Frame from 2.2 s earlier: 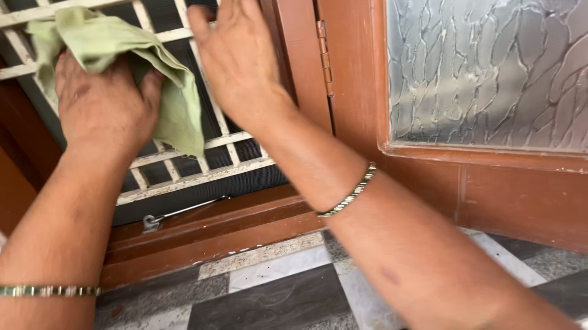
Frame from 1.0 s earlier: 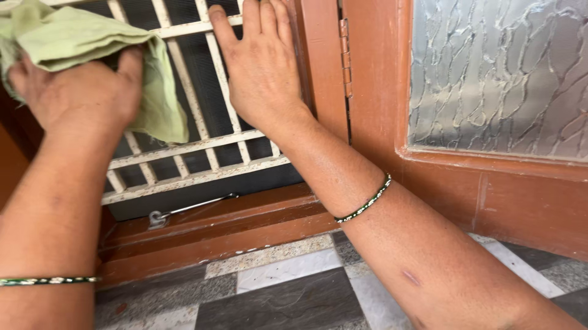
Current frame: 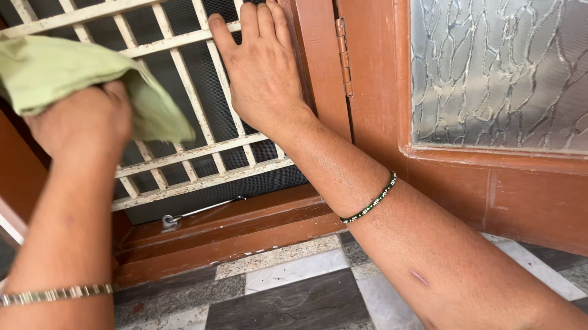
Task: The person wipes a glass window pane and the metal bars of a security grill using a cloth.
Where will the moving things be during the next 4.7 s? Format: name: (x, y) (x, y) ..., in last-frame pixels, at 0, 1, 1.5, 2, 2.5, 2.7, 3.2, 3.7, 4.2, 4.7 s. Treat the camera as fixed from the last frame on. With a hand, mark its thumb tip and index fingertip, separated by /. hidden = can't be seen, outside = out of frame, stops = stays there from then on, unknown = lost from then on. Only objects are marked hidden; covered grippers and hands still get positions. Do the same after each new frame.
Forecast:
light green cloth: (87, 72) (74, 80) (90, 67) (92, 72) (130, 71) (132, 55) (139, 55) (157, 52) (168, 46) (171, 27)
left hand: (112, 77)/(69, 68) (113, 82)/(85, 75) (129, 66)/(72, 47) (142, 69)/(110, 74) (180, 69)/(145, 53) (171, 46)/(141, 63) (197, 65)/(156, 51) (210, 61)/(159, 62) (202, 74)/(170, 53) (199, 68)/(195, 47)
right hand: (256, 61)/(217, 12) (250, 68)/(211, 19) (244, 67)/(209, 21) (246, 67)/(214, 19) (244, 69)/(214, 23) (246, 72)/(215, 23) (243, 69)/(214, 23) (241, 72)/(213, 23) (244, 67)/(213, 17) (247, 64)/(215, 8)

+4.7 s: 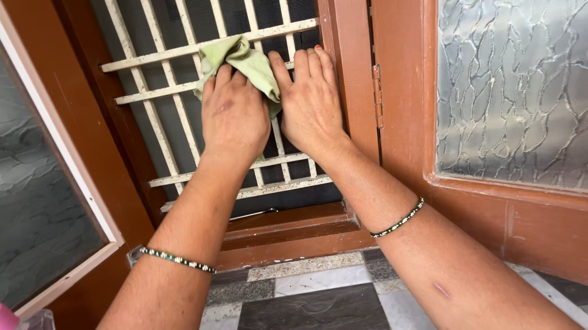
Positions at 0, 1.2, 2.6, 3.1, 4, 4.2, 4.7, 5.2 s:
light green cloth: (241, 62) (265, 47) (287, 47) (287, 26) (317, 107) (331, 144) (337, 147) (340, 132)
left hand: (260, 96)/(257, 78) (290, 86)/(289, 70) (288, 125)/(286, 89) (254, 138)/(234, 99) (260, 141)/(239, 109) (262, 142)/(242, 112) (268, 150)/(252, 124) (268, 151)/(254, 128)
right hand: (299, 92)/(278, 48) (306, 69)/(297, 40) (289, 79)/(295, 44) (341, 8)/outside (330, 93)/(324, 83) (339, 144)/(336, 123) (356, 142)/(343, 123) (357, 129)/(340, 108)

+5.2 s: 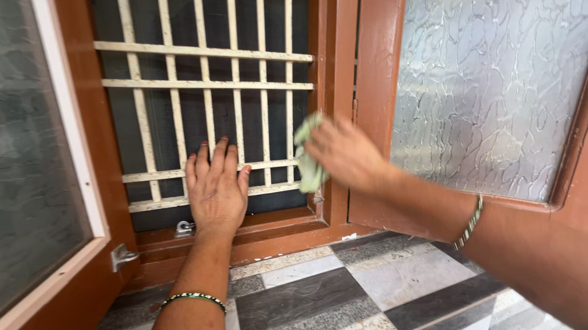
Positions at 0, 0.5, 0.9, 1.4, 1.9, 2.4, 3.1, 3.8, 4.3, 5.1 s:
light green cloth: (310, 154) (307, 196) (298, 155) (294, 159) (279, 164) (266, 150) (273, 135) (273, 137) (277, 144) (280, 130)
left hand: (247, 166)/(232, 145) (246, 164)/(230, 144) (244, 166)/(228, 146) (245, 168)/(230, 150) (244, 168)/(228, 150) (243, 168)/(229, 152) (239, 168)/(224, 156) (239, 168)/(225, 157) (239, 167)/(224, 157) (245, 165)/(231, 156)
right hand: (322, 153)/(311, 136) (328, 199)/(311, 187) (315, 164)/(303, 147) (309, 159)/(307, 148) (302, 161)/(294, 144) (301, 151)/(278, 127) (292, 164)/(282, 135) (303, 150)/(293, 133) (302, 139)/(291, 133) (299, 137)/(279, 125)

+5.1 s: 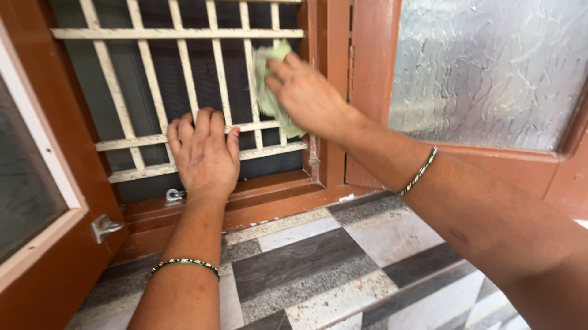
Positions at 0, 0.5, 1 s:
light green cloth: (272, 87) (267, 75) (277, 75)
right hand: (293, 95)/(270, 81) (288, 90)/(279, 78) (299, 88)/(279, 66)

